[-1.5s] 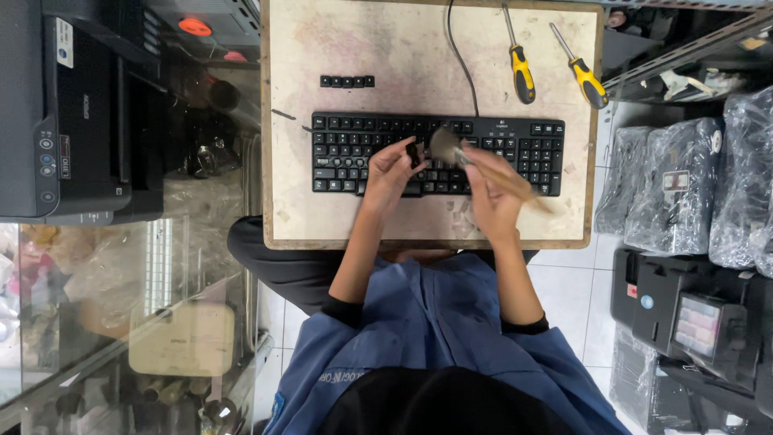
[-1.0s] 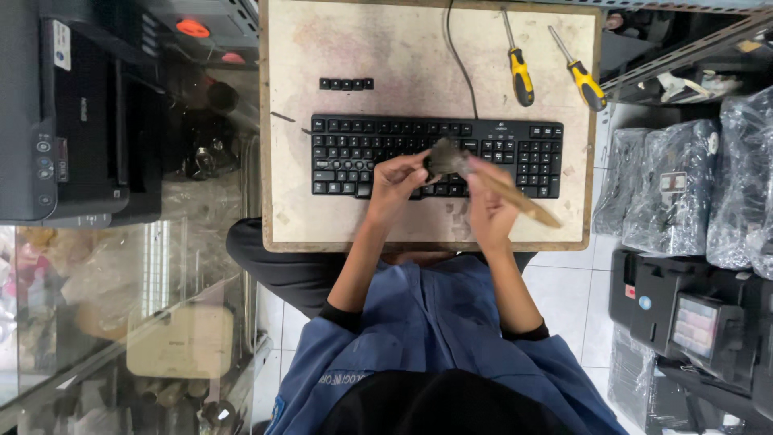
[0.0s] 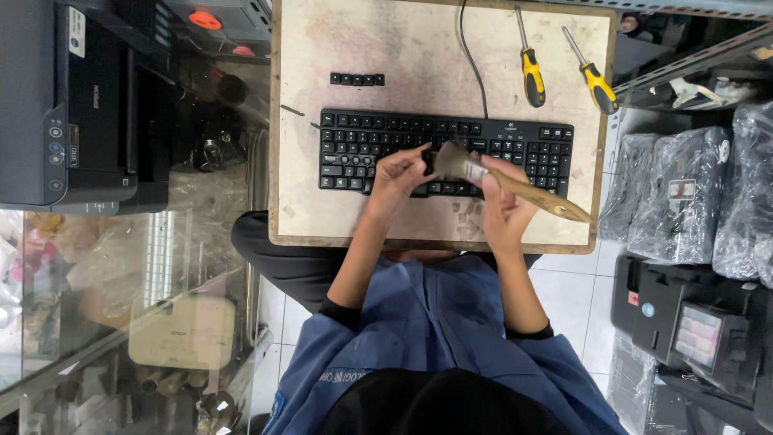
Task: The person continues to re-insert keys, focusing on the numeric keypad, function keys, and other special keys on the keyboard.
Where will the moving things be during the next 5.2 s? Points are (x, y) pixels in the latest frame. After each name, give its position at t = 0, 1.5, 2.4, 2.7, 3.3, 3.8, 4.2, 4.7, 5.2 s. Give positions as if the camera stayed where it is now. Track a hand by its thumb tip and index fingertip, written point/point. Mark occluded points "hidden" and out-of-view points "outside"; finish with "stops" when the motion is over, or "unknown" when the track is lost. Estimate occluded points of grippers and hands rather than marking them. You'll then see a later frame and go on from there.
wooden-handled paintbrush: (507, 181) (521, 148) (502, 145) stops
first bunch of black keycaps: (430, 158) (388, 150) (407, 160) (409, 161) (409, 164) (390, 141) (405, 154) (406, 165) (402, 159)
left hand: (428, 165)/(430, 158) (387, 157)/(386, 142) (406, 168)/(409, 161) (407, 169)/(409, 164) (410, 166)/(405, 165) (389, 145)/(385, 138) (403, 163)/(400, 146) (405, 169)/(410, 155) (401, 166)/(405, 147)
right hand: (481, 176)/(478, 164) (526, 145)/(529, 140) (523, 155)/(542, 158) (459, 165)/(461, 166) (413, 167)/(412, 163) (413, 168)/(412, 168) (409, 168)/(410, 167) (410, 170)/(411, 169) (403, 166)/(402, 163)

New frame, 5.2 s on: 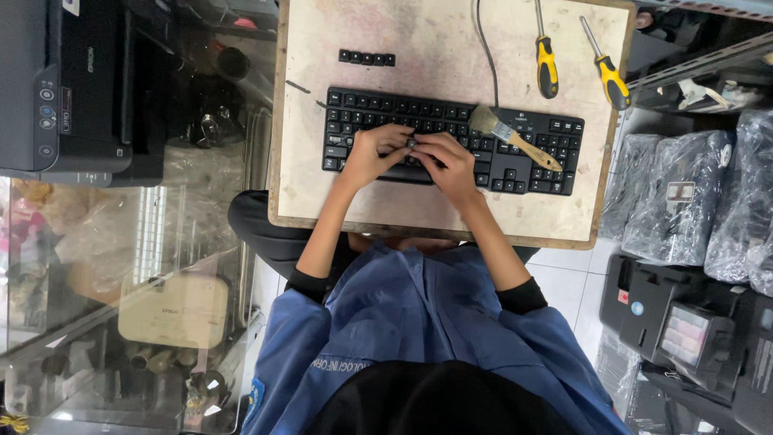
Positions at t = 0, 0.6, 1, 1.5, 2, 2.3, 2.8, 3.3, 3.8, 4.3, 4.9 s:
wooden-handled paintbrush: (515, 139) (515, 139) (515, 139) (515, 139) (515, 139) (515, 139) (515, 139) (515, 139) (515, 139) (510, 143) (489, 152)
second bunch of black keycaps: (384, 60) (384, 60) (384, 60) (384, 60) (384, 60) (384, 60) (384, 60) (384, 60) (397, 44) (387, 111) (400, 124)
left hand: (408, 150)/(414, 130) (392, 130)/(394, 110) (379, 124)/(385, 114) (379, 124)/(385, 115) (380, 124)/(385, 115) (380, 120)/(387, 112) (375, 76)/(378, 39) (379, 72)/(392, 39) (399, 57)/(399, 32) (377, 111)/(389, 98) (390, 124)/(401, 102)
right hand: (412, 149)/(411, 146) (412, 146)/(409, 143) (410, 148)/(409, 150) (408, 150)/(407, 151) (407, 144)/(416, 157) (403, 148)/(415, 165) (407, 154)/(416, 174) (408, 152)/(416, 173) (411, 152)/(416, 163) (516, 167)/(523, 150) (475, 162)/(478, 146)

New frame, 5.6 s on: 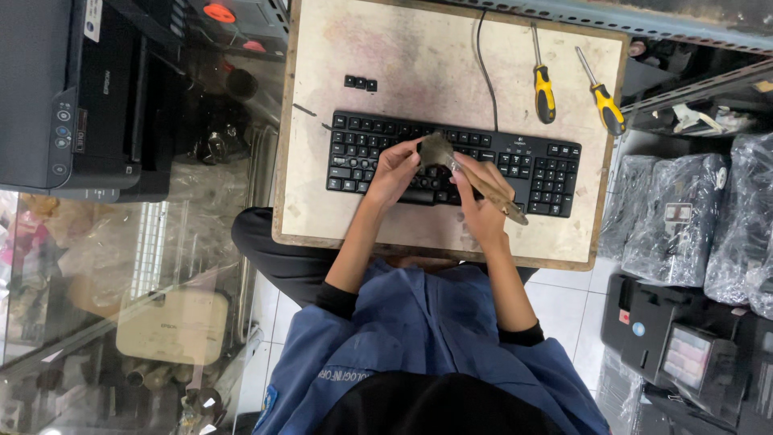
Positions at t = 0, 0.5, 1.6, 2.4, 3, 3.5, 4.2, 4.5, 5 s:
wooden-handled paintbrush: (472, 179) (482, 179) (486, 167) (490, 169) stops
second bunch of black keycaps: (420, 149) (428, 151) (437, 149) (440, 153) (436, 147) (441, 153) (431, 147) stops
left hand: (419, 154)/(427, 139) (424, 157)/(429, 144) (438, 155)/(437, 138) (440, 158)/(439, 140) (436, 155)/(434, 138) (441, 161)/(438, 143) (431, 156)/(430, 139) stops
right hand: (456, 172)/(452, 159) (463, 171)/(457, 159) (466, 152)/(461, 147) (460, 153)/(461, 141) (457, 157)/(455, 148) (460, 151)/(460, 138) (452, 159)/(450, 150) (454, 158)/(450, 149) (459, 157)/(453, 150)

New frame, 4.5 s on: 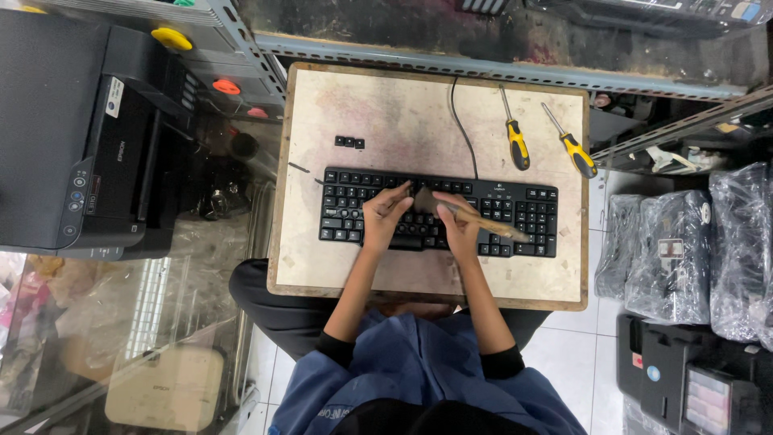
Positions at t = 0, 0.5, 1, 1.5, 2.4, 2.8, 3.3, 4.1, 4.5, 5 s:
wooden-handled paintbrush: (469, 219) (470, 217) (470, 215) (468, 213) (477, 211) (484, 209) (490, 217) stops
second bunch of black keycaps: (413, 190) (412, 192) (416, 194) (415, 201) (413, 200) (411, 201) (391, 205) (386, 202) (373, 197) (363, 188)
left hand: (413, 200)/(410, 185) (411, 200)/(408, 185) (414, 203)/(413, 188) (419, 208)/(418, 193) (412, 205)/(409, 189) (412, 206)/(410, 192) (394, 211)/(396, 199) (387, 212)/(378, 192) (369, 199)/(368, 190) (358, 193)/(360, 182)
right hand: (434, 204)/(430, 196) (440, 202)/(433, 196) (442, 200)/(435, 194) (441, 199)/(437, 187) (465, 203)/(463, 205) (481, 222)/(487, 205) (398, 203)/(394, 193) (392, 210)/(392, 197) (389, 219)/(384, 218) (385, 217)/(380, 213)

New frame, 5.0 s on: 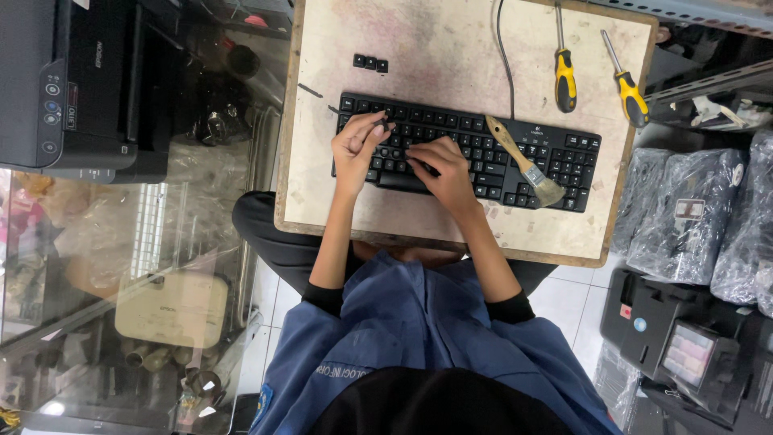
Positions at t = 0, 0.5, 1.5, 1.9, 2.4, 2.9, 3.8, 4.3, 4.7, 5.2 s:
second bunch of black keycaps: (388, 120) (386, 121) (388, 127) (405, 133) (401, 143) (395, 155) (396, 153) hidden hidden hidden
left hand: (381, 125)/(384, 112) (380, 125)/(384, 112) (382, 126)/(388, 115) (402, 143)/(399, 122) (396, 137)/(401, 121) (361, 127)/(368, 118) (368, 129)/(375, 119) (374, 129)/(382, 120) stops
right hand: (409, 156)/(405, 152) (408, 157)/(405, 155) (403, 167)/(411, 170) (413, 149)/(414, 133) (404, 149)/(403, 138) (398, 156)/(396, 149) (396, 155)/(399, 158) (395, 157)/(398, 166) (414, 143)/(409, 145) (412, 144)/(406, 149)

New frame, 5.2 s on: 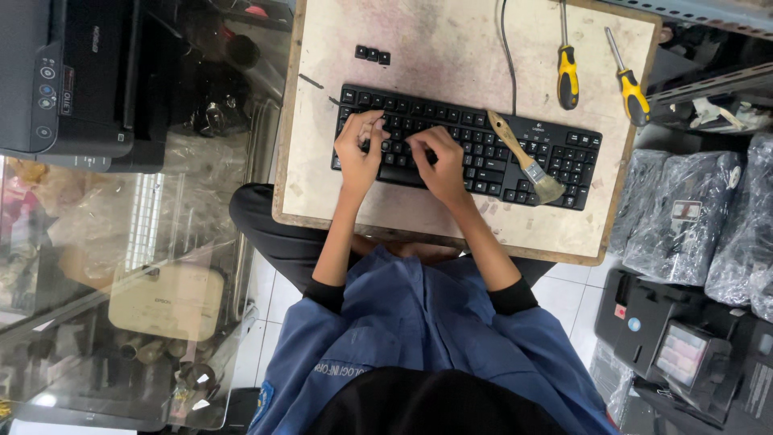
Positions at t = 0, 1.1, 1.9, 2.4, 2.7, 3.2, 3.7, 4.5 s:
wooden-handled paintbrush: (525, 158) (525, 158) (523, 157) (568, 202) (537, 204) (519, 212) (534, 201) (533, 145)
third bunch of black keycaps: (378, 56) (381, 59) (378, 49) (468, 163) (464, 174) (457, 184) (462, 191) (435, 168)
single black keycap: (361, 52) (362, 57) (355, 51) (343, 83) stops
left hand: (375, 121)/(382, 112) (390, 70)/(391, 51) (387, 57)/(385, 37) (459, 158)/(461, 157) (461, 177)/(469, 173) (456, 189)/(458, 191) (459, 196)/(461, 197) (436, 179)/(433, 161)
right hand: (413, 137)/(407, 142) (411, 144)/(406, 147) (514, 166)/(529, 149) (566, 176)/(576, 188) (517, 184)/(505, 183) (506, 182)/(489, 191) (524, 178)/(502, 184) (513, 140)/(526, 149)

